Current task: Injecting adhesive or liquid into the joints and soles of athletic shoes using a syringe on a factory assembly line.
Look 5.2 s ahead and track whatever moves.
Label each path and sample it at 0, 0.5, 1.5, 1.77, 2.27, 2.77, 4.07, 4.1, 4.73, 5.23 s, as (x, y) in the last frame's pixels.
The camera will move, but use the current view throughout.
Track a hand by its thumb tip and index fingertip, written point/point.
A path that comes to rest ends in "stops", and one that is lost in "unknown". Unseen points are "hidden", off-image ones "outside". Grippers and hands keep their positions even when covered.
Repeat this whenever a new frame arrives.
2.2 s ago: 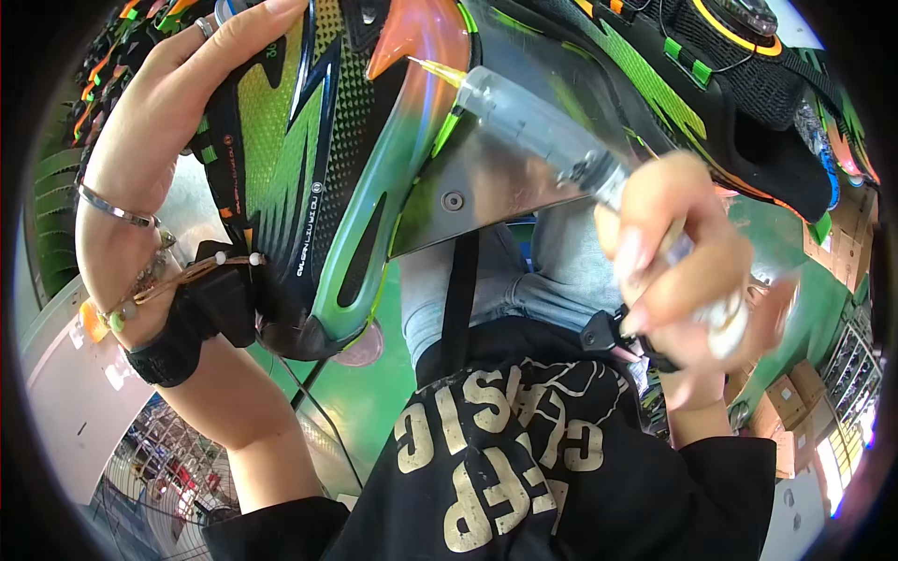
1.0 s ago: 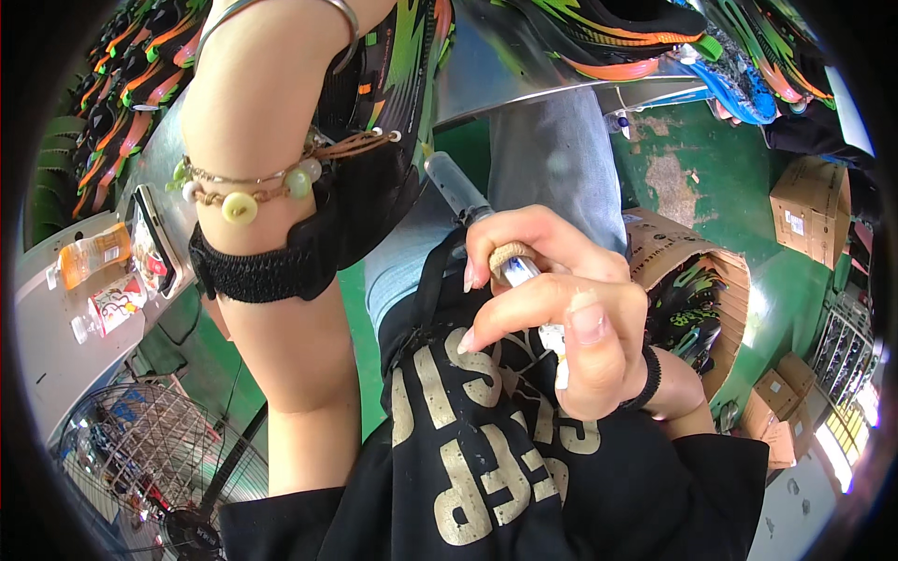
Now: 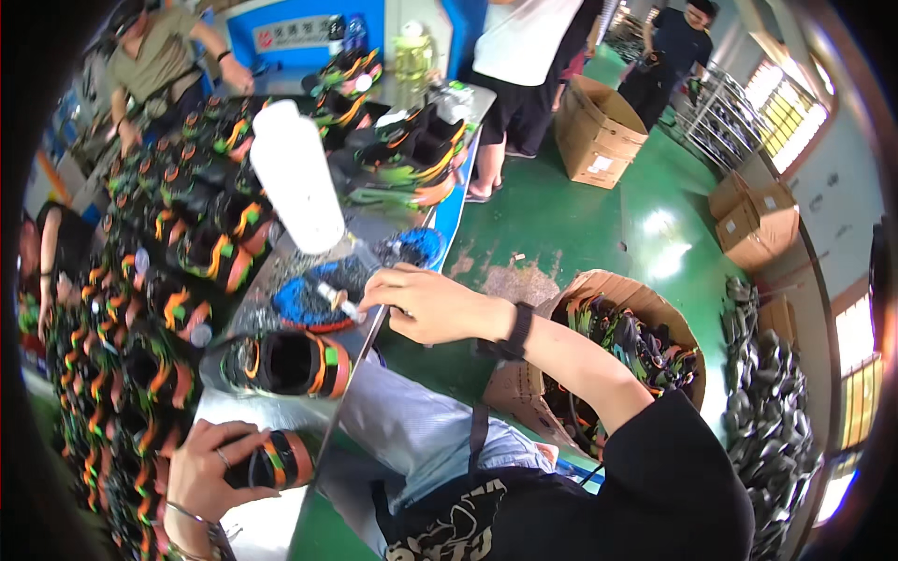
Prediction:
syringe with clear liquid: (368, 261) (333, 267) (366, 265) stops
black, green and orange sneaker: (264, 460) (250, 420) (226, 441) (224, 442) (231, 439) (236, 440) (222, 440) (223, 441) (221, 437) (214, 448)
black, green and orange sneaker: (278, 365) (278, 365) (218, 363) (218, 364) (203, 374) (208, 371) (208, 366) (209, 367) (223, 365) (215, 372)
left hand: (274, 495)/(264, 438) (271, 459)/(265, 411) (278, 501)/(269, 497) (276, 501)/(272, 498) (265, 498)/(261, 497) (258, 481)/(247, 478) (258, 477)/(250, 474) (259, 477)/(251, 475) (265, 479)/(257, 471) (256, 485)/(252, 481)
right hand: (398, 313)/(370, 310) (377, 283)/(349, 282) (252, 418)/(219, 393) (252, 414)/(218, 389) (248, 421)/(214, 401) (245, 418)/(214, 399) (277, 415)/(225, 402) (279, 415)/(225, 402) (288, 432)/(241, 401) (279, 440)/(228, 409)

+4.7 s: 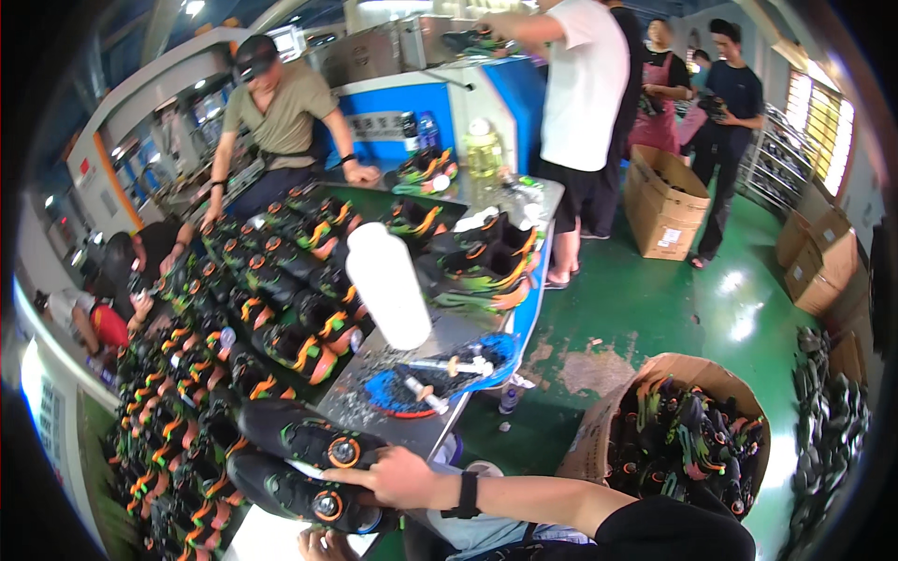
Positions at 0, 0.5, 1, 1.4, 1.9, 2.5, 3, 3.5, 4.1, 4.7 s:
black, green and orange sneaker: (302, 494) (298, 501) (291, 222) (419, 170) (407, 196) (416, 201) (432, 188) (432, 188) hidden hidden
black, green and orange sneaker: (312, 436) (306, 441) (282, 150) (427, 130) (400, 171) (415, 175) hidden hidden hidden hidden
left hand: (332, 533)/(325, 526) (321, 537)/(317, 532) (322, 543)/(319, 540) (324, 555)/(328, 556) (319, 551)/(326, 557) (319, 543)/(322, 544) (301, 542)/(299, 535) (312, 532)/(305, 528) (319, 535)/(303, 527) (294, 532)/(287, 523)
right hand: (365, 498)/(326, 468) (359, 503)/(319, 474) (318, 153)/(279, 109) (444, 159)/(422, 143) (428, 185)/(412, 174) (449, 189)/(426, 184) (419, 147)/(403, 121) (531, 480)/(530, 473) (511, 501)/(512, 491) (712, 502)/(711, 500)

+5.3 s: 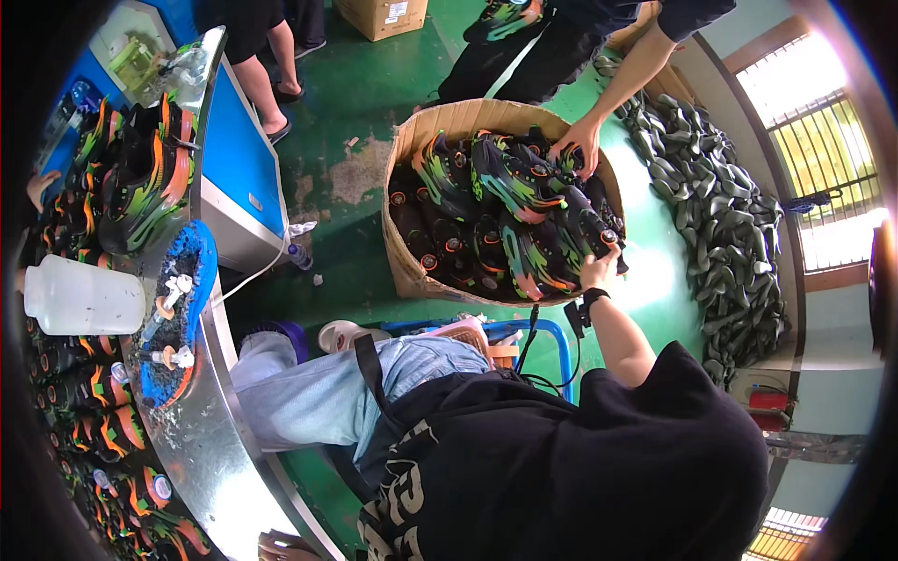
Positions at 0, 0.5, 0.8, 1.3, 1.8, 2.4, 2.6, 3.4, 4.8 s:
black, green and orange sneaker with round tag: (589, 229) (578, 240) (579, 238) (586, 226) (583, 228) (580, 226) (578, 228) (584, 225) (570, 227)
left hand: (267, 535)/(263, 539) (266, 538)/(258, 539) (265, 539)/(259, 539) (262, 539)/(264, 540) (260, 535)/(261, 538) (257, 535)/(260, 537) (255, 534)/(257, 537) (251, 527)/(244, 524) (267, 527)/(256, 526)
right hand: (592, 257)/(606, 246) (557, 283)/(564, 263) (558, 288)/(561, 270) (620, 232)/(628, 215) (601, 235)/(609, 232) (602, 224)/(605, 227) (602, 220)/(597, 229) (584, 237)/(612, 227) (613, 238)/(607, 216)

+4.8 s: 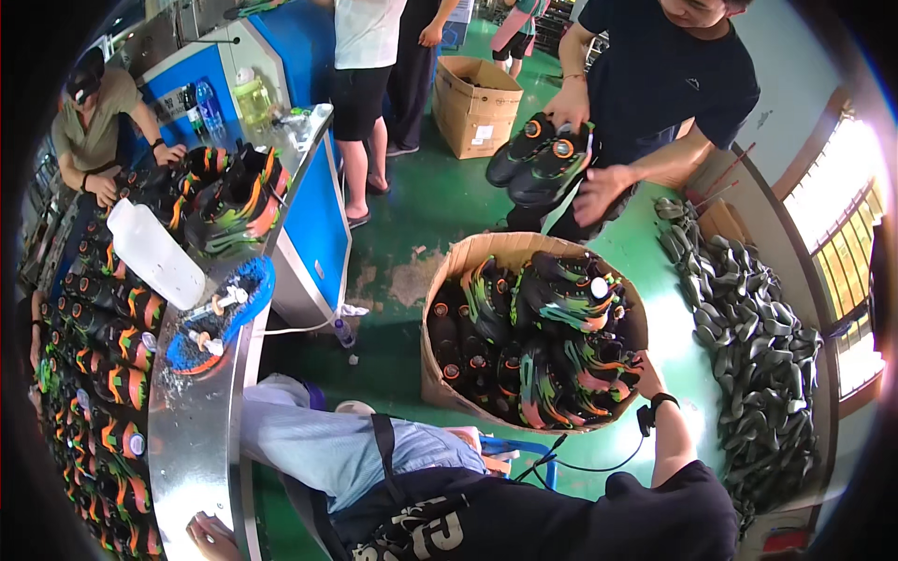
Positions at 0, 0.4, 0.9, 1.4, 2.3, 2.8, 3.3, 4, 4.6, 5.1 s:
black, green and orange sneaker with round tag: (600, 367) (602, 369) (596, 370) (633, 384) (154, 510) (171, 484) (180, 494) (177, 512) (215, 531) (244, 531)
black, green and orange sneaker: hidden (625, 352) (624, 352) (525, 393) (126, 439) (135, 394) (151, 394) (151, 462) (166, 428) (176, 433)
left hand: (210, 515)/(201, 507) (198, 505)/(195, 502) (201, 512)/(200, 507) (211, 508)/(212, 507) (199, 552)/(183, 560) (196, 523)/(171, 518) (225, 516)/(194, 510) (222, 517)/(206, 529) outside outside
right hand: (640, 383)/(637, 360) (627, 393)/(621, 371) (621, 391)/(621, 379) (642, 360)/(640, 355) (177, 476)/(167, 479) (243, 439)/(226, 440) (145, 360)/(151, 337) (204, 469)/(191, 471) (194, 407)/(196, 376) (208, 427)/(213, 405)

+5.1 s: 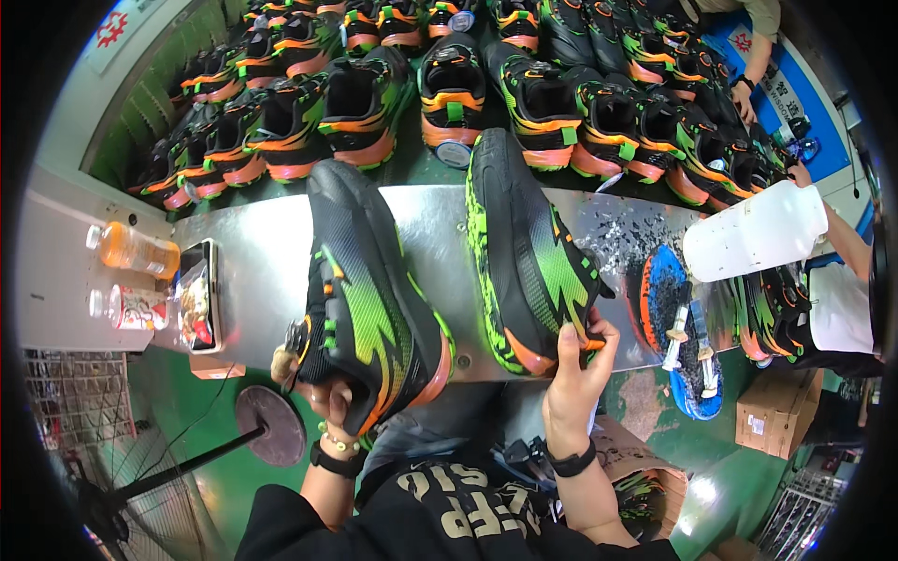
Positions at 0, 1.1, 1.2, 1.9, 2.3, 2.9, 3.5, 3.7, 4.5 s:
black, green and orange sneaker with round tag: (368, 295) (367, 307) (367, 311) (361, 292) (355, 300) (350, 297) (365, 276) (367, 275) (449, 234)
black, green and orange sneaker: (533, 259) (576, 269) (571, 283) (582, 292) (571, 299) (586, 290) (598, 290) (600, 287) (590, 302)
left hand: (296, 396)/(296, 363) (311, 397)/(317, 351) (317, 403)/(322, 354) (299, 377)/(310, 343) (296, 385)/(314, 370) (290, 364)/(312, 340) (328, 344)/(350, 332) (330, 343)/(349, 328) (526, 389)/(546, 373)
right hand: (561, 328)/(587, 324) (554, 372)/(560, 383) (535, 389)/(539, 398) (588, 398)/(619, 382) (583, 392)/(618, 375) (623, 389)/(642, 368) (636, 385)/(650, 363) (639, 380)/(655, 359) (598, 396)/(640, 365)

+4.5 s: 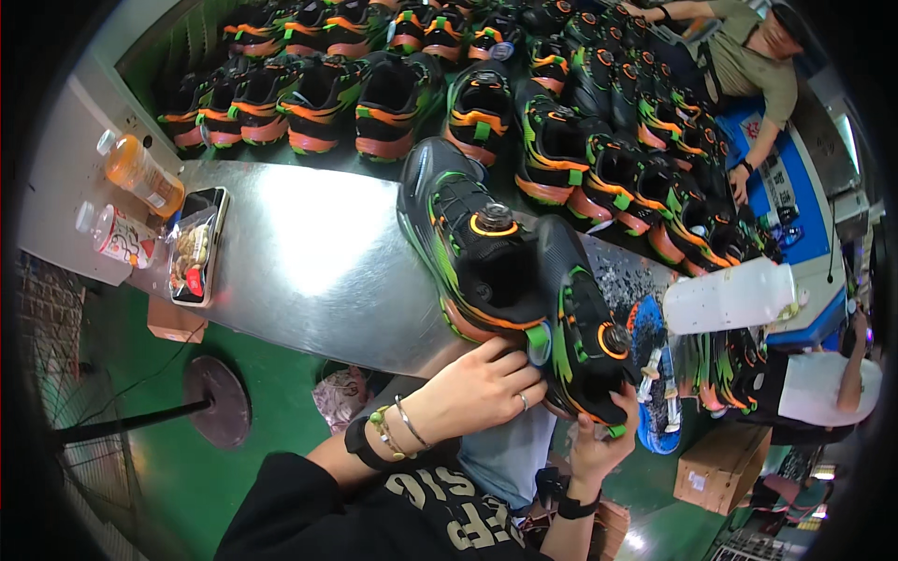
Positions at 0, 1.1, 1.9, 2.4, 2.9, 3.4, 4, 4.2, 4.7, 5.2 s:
syringe with black liquid: (650, 370) hidden hidden (650, 413) (661, 446) (531, 399) (530, 395) (537, 401) (549, 419) (542, 433)
black, green and orange sneaker with round tag: (470, 241) (462, 249) (448, 266) (412, 318) (403, 335) (391, 331) (388, 332) (391, 332) (393, 332) (407, 334)
black, green and orange sneaker: (586, 325) (598, 300) (580, 311) stops
left hand: (513, 397)/(534, 384) (467, 369)/(464, 366) (409, 352)/(423, 229) (330, 367)/(372, 359) (322, 365)/(361, 365) (318, 367)/(356, 372) (314, 374)/(352, 380) (316, 385)/(342, 376) (313, 381)/(344, 369) (330, 429)/(336, 359)
right hand: (576, 413)/(614, 392) (599, 373)/(635, 362) (602, 389)/(633, 354) (674, 425)/(646, 422) (705, 544)/(662, 502) (653, 431)/(543, 469) (639, 395)/(568, 470) (638, 400)/(576, 474) (635, 418)/(592, 488) (644, 443)/(581, 498)

